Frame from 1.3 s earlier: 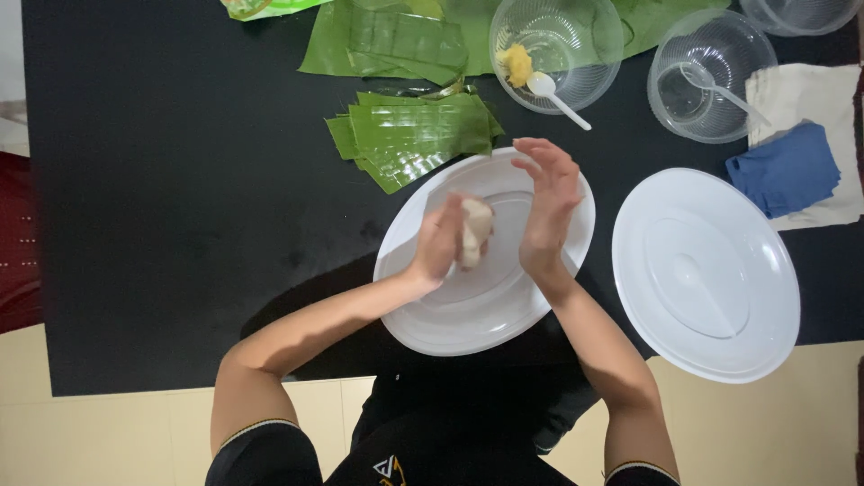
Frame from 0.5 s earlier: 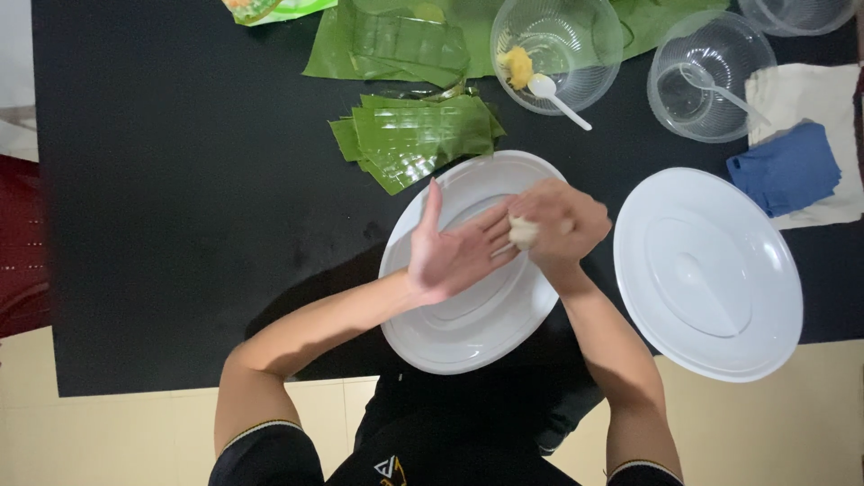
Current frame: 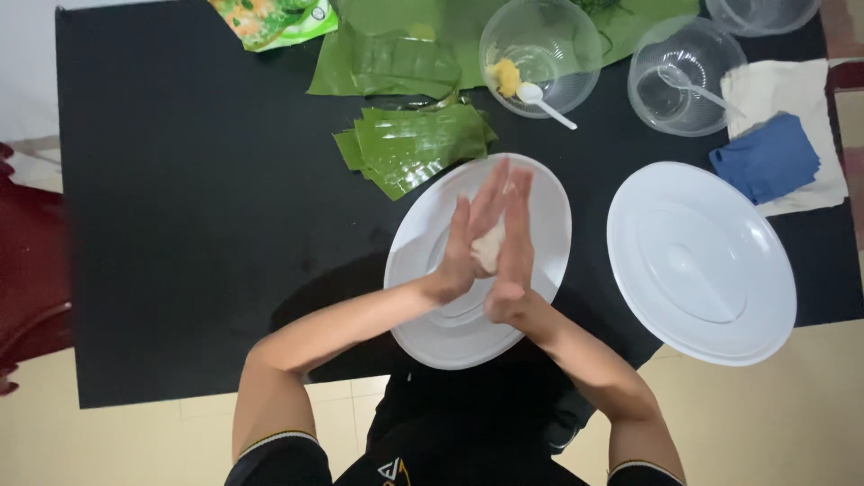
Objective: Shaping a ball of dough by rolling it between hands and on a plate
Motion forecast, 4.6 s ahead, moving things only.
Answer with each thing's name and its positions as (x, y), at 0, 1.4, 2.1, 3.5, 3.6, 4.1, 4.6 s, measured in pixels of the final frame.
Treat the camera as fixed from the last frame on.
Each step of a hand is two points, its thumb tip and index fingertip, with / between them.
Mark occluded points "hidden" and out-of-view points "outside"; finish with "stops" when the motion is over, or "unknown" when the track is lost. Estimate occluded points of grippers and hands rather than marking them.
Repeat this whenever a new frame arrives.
white dough ball: (490, 247) (507, 266) (502, 242) (494, 228) (492, 231) (502, 235) (483, 240)
left hand: (460, 198)/(502, 162) (447, 201)/(517, 191) (499, 201)/(536, 206) (518, 208)/(527, 197) (524, 219)/(522, 206) (477, 172)/(529, 180) (437, 168)/(518, 172)
right hand: (530, 259)/(513, 185) (514, 247)/(485, 239) (585, 236)/(580, 185) (526, 265)/(523, 182) (546, 266)/(542, 174) (577, 262)/(529, 156) (466, 276)/(480, 205)

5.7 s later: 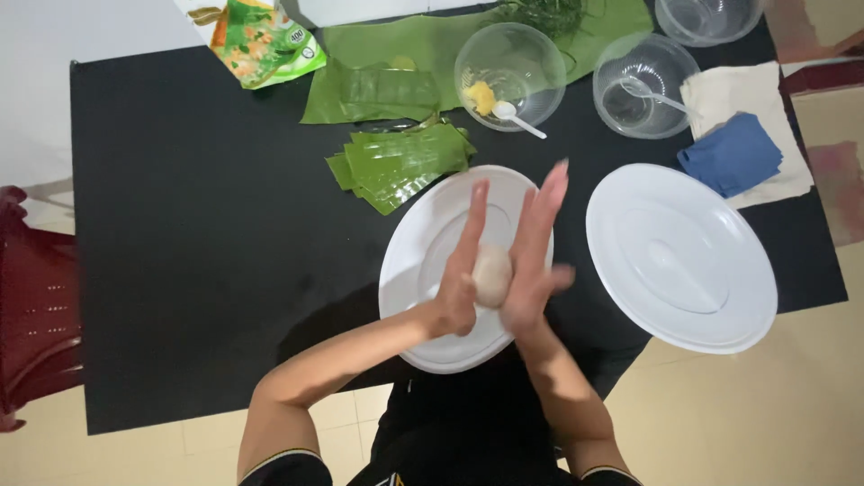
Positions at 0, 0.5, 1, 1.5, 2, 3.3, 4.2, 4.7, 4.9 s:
white dough ball: (491, 275) (482, 250) (470, 247) (476, 230) (448, 216) (461, 251) (465, 297) (414, 306) (418, 308)
large white oval plate: (466, 269) (466, 269) (466, 269) (466, 269) (466, 269) (466, 269) (460, 251) stops
left hand: (461, 282)/(477, 190) (422, 263)/(465, 166) (435, 222)/(452, 155) (444, 230)/(467, 163) (442, 173)/(454, 192) (429, 194)/(479, 185) (401, 237)/(379, 242) (395, 235)/(382, 247) (396, 235)/(387, 242)
right hand: (525, 298)/(547, 209) (538, 259)/(540, 174) (531, 268)/(517, 184) (558, 235)/(529, 156) (573, 237)/(543, 177) (461, 245)/(478, 202) (456, 310)/(464, 280) (404, 335)/(408, 305) (409, 327)/(417, 291)

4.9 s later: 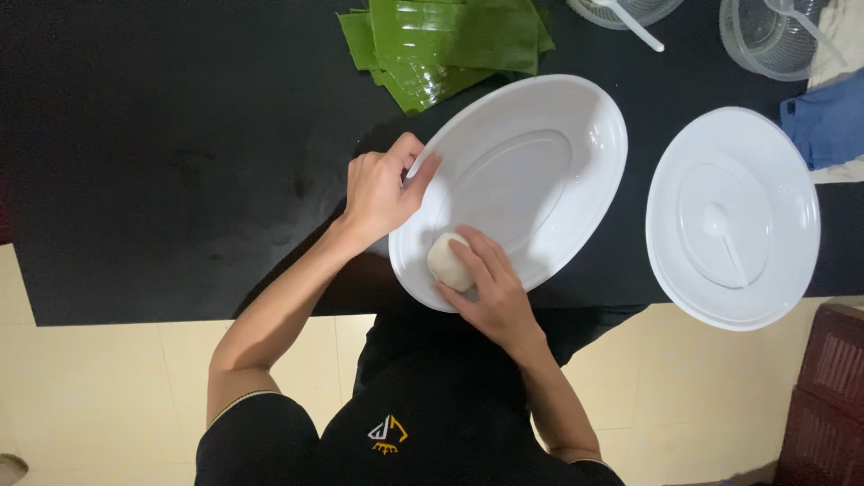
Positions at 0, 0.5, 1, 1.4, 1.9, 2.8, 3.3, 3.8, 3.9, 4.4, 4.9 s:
white dough ball: (451, 261) (454, 251) (528, 246) (556, 150) (571, 112) (570, 97) (576, 119) (565, 127) (572, 120) (594, 176) (581, 169)
left hand: (436, 161)/(420, 166) (430, 155)/(420, 164) (432, 153)/(421, 159) (433, 157)/(418, 159) (432, 144)/(416, 152) (515, 21)/(577, 28) (570, 54)/(621, 70) (596, 59)/(581, 120) (576, 34)/(595, 106) (552, 94)/(612, 76) (540, 61)/(633, 72)
right hand: (436, 279)/(454, 241) (433, 268)/(463, 230) (571, 248)/(525, 207) (588, 131)/(566, 118) (564, 66)/(555, 99) (680, 134)/(599, 50) (641, 147)/(698, 27) (700, 193)/(711, 70) (695, 198)/(715, 72) (554, 245)/(621, 109) (620, 162)/(607, 165)

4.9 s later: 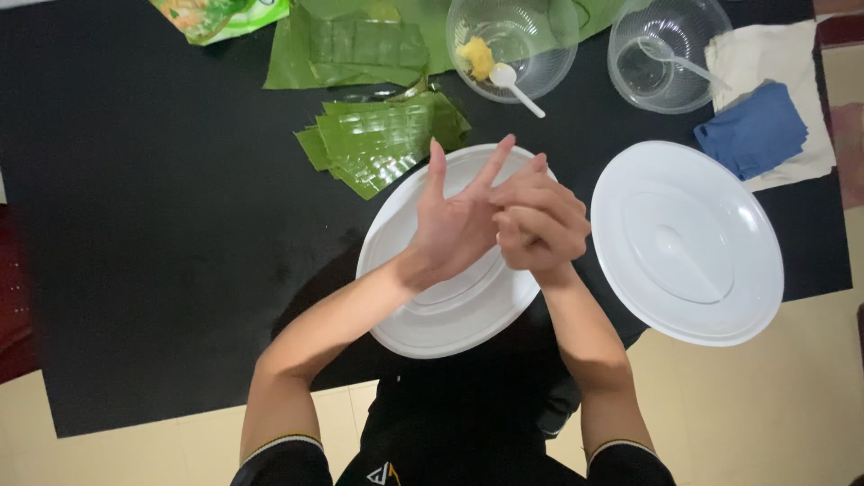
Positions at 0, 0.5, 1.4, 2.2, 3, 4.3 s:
white dough ball: (483, 219) (476, 215) (495, 193) (499, 211) (461, 173) (455, 200)
left hand: (426, 145)/(514, 137) (461, 163)/(498, 166) (440, 145)/(504, 151) (480, 169)/(492, 154) (452, 115)/(483, 148) (416, 160)/(461, 176)
right hand: (495, 210)/(493, 213) (494, 239)/(468, 158) (464, 228)/(481, 167) (527, 243)/(536, 147) (493, 222)/(499, 150) (430, 215)/(426, 183)

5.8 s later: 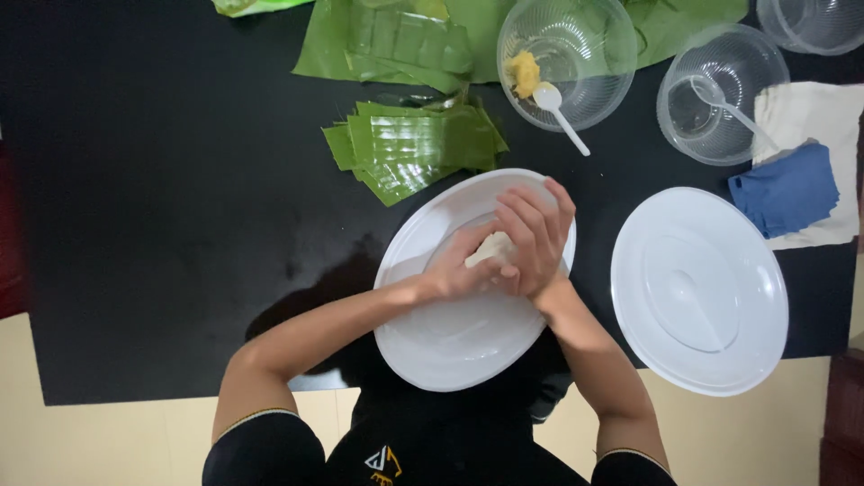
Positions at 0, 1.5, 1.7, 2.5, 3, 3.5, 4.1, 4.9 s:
white dough ball: (491, 251) (500, 248) (508, 260) (521, 262) (530, 264) (504, 252) (488, 231) (511, 265)
left hand: (513, 260)/(517, 243) (517, 309)/(531, 209) (528, 302)/(530, 239) (434, 197)/(519, 206) (493, 290)/(531, 220) (523, 289)/(532, 247) (487, 216)/(505, 214) (446, 185)/(521, 201)
right hand: (503, 287)/(493, 211) (514, 276)/(523, 196) (557, 266)/(531, 175) (444, 290)/(460, 202) (565, 260)/(515, 264) (558, 279)/(552, 206) (454, 265)/(482, 185) (492, 248)/(494, 243)

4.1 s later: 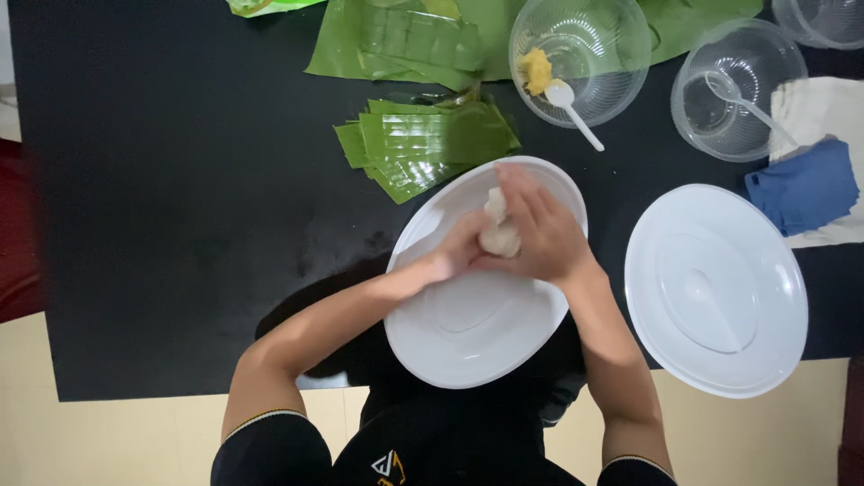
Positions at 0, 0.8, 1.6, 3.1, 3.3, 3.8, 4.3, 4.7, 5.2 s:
white dough ball: (499, 227) (524, 259) hidden (503, 259) (500, 259) stops
left hand: (498, 212)/(516, 211) (456, 181)/(533, 197) (440, 179)/(506, 169) (455, 202)/(511, 187) (462, 208)/(520, 194) (474, 260)/(496, 184) (436, 208)/(485, 165) (431, 198)/(502, 175) (428, 210)/(498, 179)
right hand: (465, 261)/(494, 179) (505, 243)/(507, 237) (472, 265)/(490, 175) (478, 311)/(522, 256) (514, 279)/(520, 247) (459, 272)/(495, 184) (435, 298)/(457, 199) (545, 269)/(537, 182) (475, 270)/(499, 227)

